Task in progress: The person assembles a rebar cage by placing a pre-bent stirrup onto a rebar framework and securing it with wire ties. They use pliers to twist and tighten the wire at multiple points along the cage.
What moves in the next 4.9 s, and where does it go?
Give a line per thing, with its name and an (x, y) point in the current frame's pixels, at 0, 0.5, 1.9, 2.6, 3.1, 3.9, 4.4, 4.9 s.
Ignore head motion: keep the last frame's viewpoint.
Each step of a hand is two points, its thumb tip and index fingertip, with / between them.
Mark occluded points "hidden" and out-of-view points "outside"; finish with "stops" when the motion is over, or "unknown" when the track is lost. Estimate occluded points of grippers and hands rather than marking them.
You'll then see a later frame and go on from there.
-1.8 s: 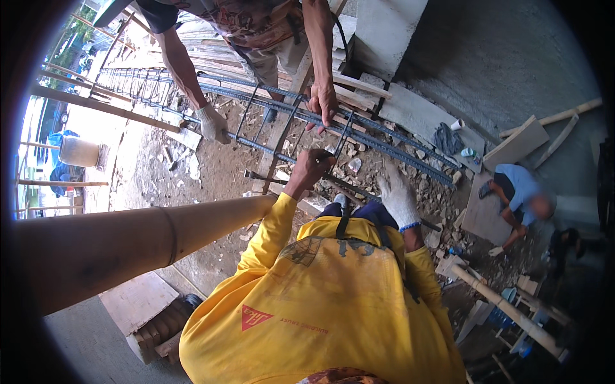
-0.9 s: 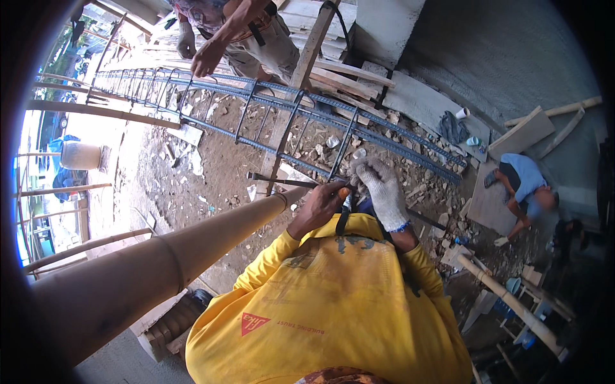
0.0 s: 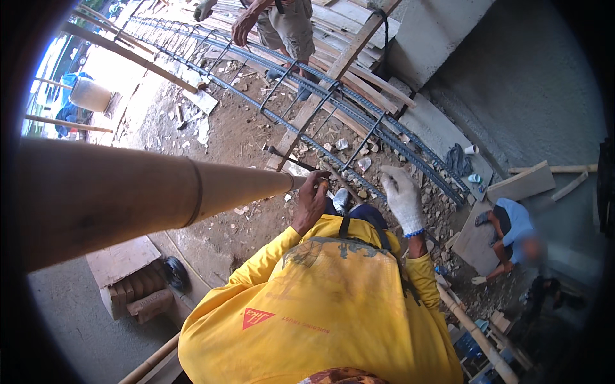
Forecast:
thin tie wire: (325, 177) (315, 194) (358, 206) (345, 189) (313, 177) (336, 162) (342, 164) (342, 168)
left hand: (322, 181)/(326, 175) (310, 203)/(312, 192) (354, 214)/(350, 217) (345, 191)/(343, 189) (309, 184)/(310, 180) (335, 168)/(336, 164) (336, 167)/(338, 165) (337, 172)/(340, 165)
right hand: (384, 180)/(385, 170) (358, 193)/(359, 176) (403, 220)/(398, 222) (381, 210)/(386, 206) (342, 169)/(349, 157) (341, 163)/(349, 154) (348, 152)/(351, 151) (351, 152)/(353, 151)

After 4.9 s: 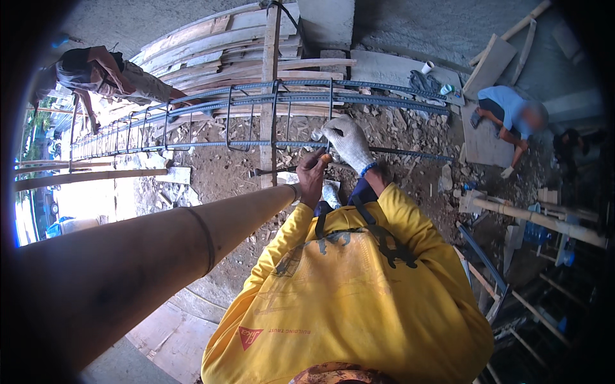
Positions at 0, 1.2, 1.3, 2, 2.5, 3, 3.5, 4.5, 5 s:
right hand: (325, 131)/(326, 129) (330, 149)/(327, 145) (333, 156)/(328, 152) (334, 164)/(332, 158) (335, 150)/(335, 150) (335, 155)/(336, 154) (338, 158)/(341, 155) (344, 138)/(338, 142) (331, 135)/(331, 133)

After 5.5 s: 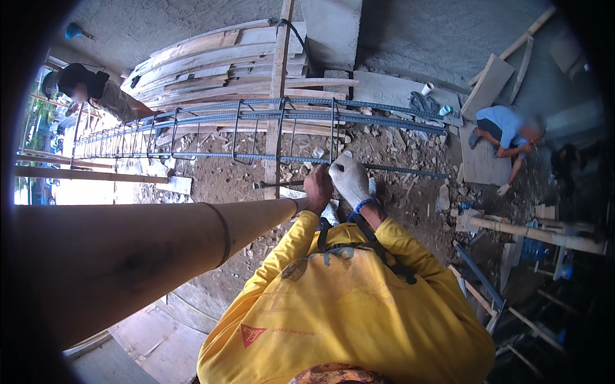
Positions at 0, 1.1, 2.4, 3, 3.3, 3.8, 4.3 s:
left hand: (328, 171)/(328, 169) (320, 169)/(314, 156) (323, 170)/(323, 170) (327, 166)/(323, 165) (339, 171)/(335, 166) (309, 249)/(311, 238) (283, 243)/(282, 226)
right hand: (333, 165)/(335, 166) (329, 170)/(327, 172) (334, 166)/(331, 168) (320, 184)/(323, 180) (317, 190)/(318, 184) (305, 194)/(294, 179) (287, 195)/(285, 183)

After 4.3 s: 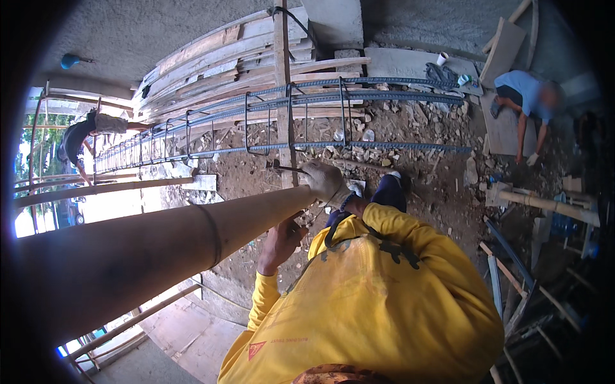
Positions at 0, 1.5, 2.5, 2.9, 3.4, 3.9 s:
dark steel pliers: (292, 170) (429, 220) (355, 169) (352, 167) (346, 166) (345, 175)
left hand: (304, 231)/(302, 213) (229, 181)/(236, 174) (346, 134)/(343, 138) stops
right hand: (306, 181)/(302, 169) (422, 220)/(417, 223) (356, 194)/(360, 190) (348, 192)/(353, 187) (340, 182)/(349, 176) (338, 187)/(354, 179)

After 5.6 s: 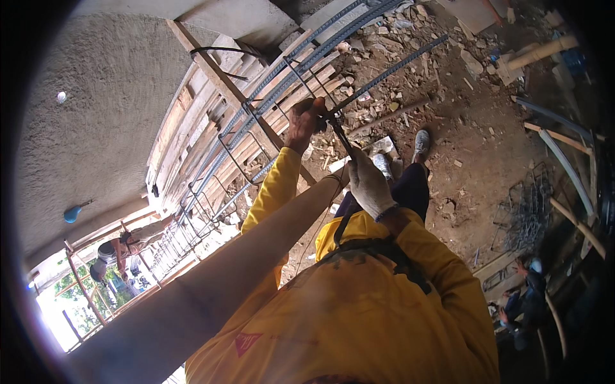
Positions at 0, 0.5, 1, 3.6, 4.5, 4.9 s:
dark steel pliers: (341, 136) (340, 136) (341, 143) (351, 145) (374, 136) (372, 134)
left hand: (321, 97)/(325, 114) (321, 98)/(324, 113) (321, 94)/(325, 109) (316, 223)/(333, 206) (362, 114)/(365, 110) (365, 113)/(369, 109)
right hand: (349, 164)/(352, 151) (351, 166)/(351, 154) (354, 147)/(339, 161) (354, 172)/(355, 173) (447, 177)/(439, 172) (414, 174)/(416, 133)

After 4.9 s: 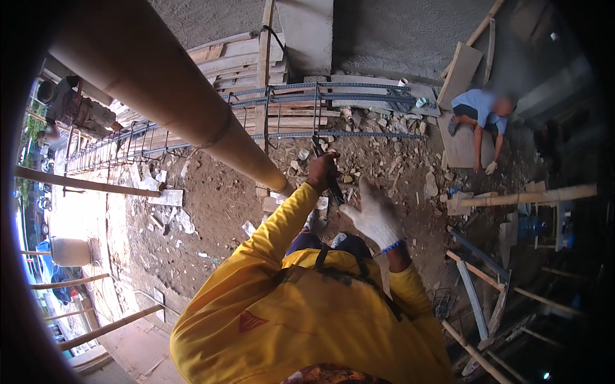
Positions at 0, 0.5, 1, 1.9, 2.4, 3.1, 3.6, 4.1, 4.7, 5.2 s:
dark steel pliers: (329, 173) (322, 172) (326, 166) (208, 273) (361, 236) (398, 165) (431, 155) (430, 148) (424, 147) (413, 88)
left hand: (334, 155)/(338, 156) (326, 151)/(330, 152) (338, 157)/(340, 165) (233, 270)/(223, 254) (364, 220)/(361, 214) (397, 156)/(391, 148) (377, 89)/(371, 90) (376, 94)/(373, 94) (376, 95)/(373, 96) (314, 90)/(309, 91)
right hand: (346, 207)/(362, 182) (321, 186)/(318, 192) (329, 193)/(325, 188) (363, 229)/(367, 200) (352, 247)/(354, 216) (385, 173)/(386, 164) (422, 153)/(418, 159) (419, 151)/(417, 154) (416, 152)/(413, 156) (406, 94)/(403, 98)

